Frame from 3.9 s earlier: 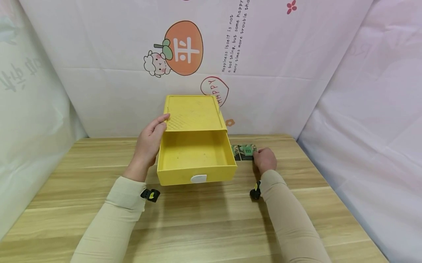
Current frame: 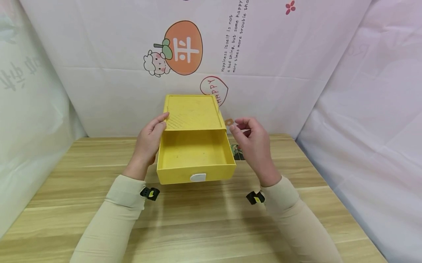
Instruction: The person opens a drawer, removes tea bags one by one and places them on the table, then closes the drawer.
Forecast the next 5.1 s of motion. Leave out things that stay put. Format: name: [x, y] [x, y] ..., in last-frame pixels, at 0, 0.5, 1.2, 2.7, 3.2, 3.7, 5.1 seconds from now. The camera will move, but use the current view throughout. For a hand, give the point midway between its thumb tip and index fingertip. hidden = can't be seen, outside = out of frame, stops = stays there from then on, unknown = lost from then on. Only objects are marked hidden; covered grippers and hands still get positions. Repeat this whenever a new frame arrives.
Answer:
yellow plastic drawer with white handle: [196, 159] [196, 159] [196, 159] [196, 156] [195, 151] [192, 146] [191, 139]
right hand: [236, 124] [226, 137] [210, 160] [197, 173] [197, 164] [196, 153] [195, 141]

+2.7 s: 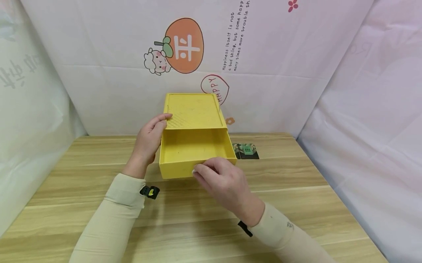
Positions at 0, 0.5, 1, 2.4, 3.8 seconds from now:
yellow plastic drawer with white handle: [196, 155] [195, 150] [193, 146] [192, 138] [192, 138]
right hand: [199, 172] [198, 163] [197, 153] [196, 140] [195, 139]

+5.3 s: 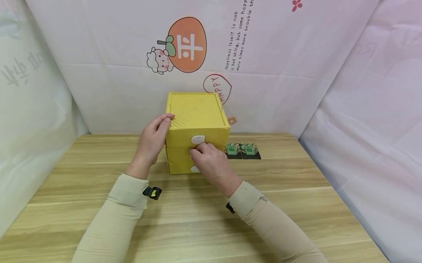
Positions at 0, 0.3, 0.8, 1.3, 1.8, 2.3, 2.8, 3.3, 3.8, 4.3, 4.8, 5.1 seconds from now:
yellow plastic drawer with white handle: [193, 154] [194, 156] [195, 158] [195, 161] [196, 165] [196, 167] [197, 171] [198, 174] [198, 176] [200, 179] stops
right hand: [196, 154] [197, 156] [198, 160] [198, 165] [198, 171] [201, 175] [200, 181] [201, 187] [202, 191] [205, 197] [202, 200] [201, 202]

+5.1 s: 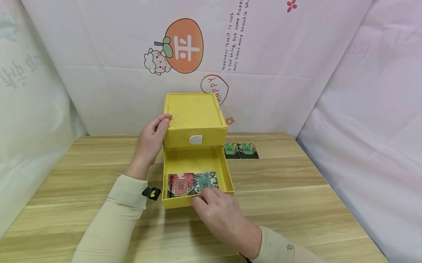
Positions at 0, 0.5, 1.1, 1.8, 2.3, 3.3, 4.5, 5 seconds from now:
right hand: [199, 201] [199, 202] [196, 205] [198, 175] [201, 157] [206, 175] [205, 181] [207, 182]

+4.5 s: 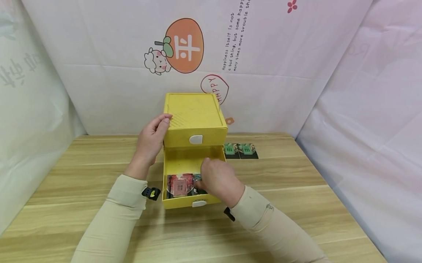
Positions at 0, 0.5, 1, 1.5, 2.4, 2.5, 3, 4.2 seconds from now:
teal floral tea bag: [200, 183] [201, 184] [203, 182] [204, 180] [208, 175] [207, 173] [208, 165] [224, 144]
right hand: [205, 181] [207, 182] [208, 179] [209, 175] [210, 171] [211, 169] [216, 164] [233, 143]

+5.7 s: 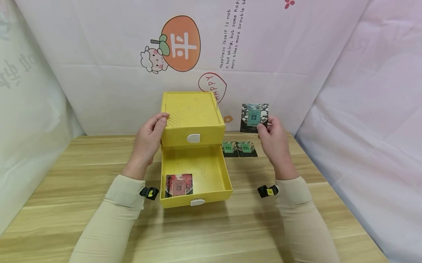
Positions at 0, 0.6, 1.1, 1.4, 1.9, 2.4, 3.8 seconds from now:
teal floral tea bag: [255, 118] [259, 123] [261, 131] [262, 135] [265, 142] [265, 146] [263, 148]
right hand: [265, 121] [270, 127] [273, 133] [274, 137] [278, 144] [278, 147] [277, 151]

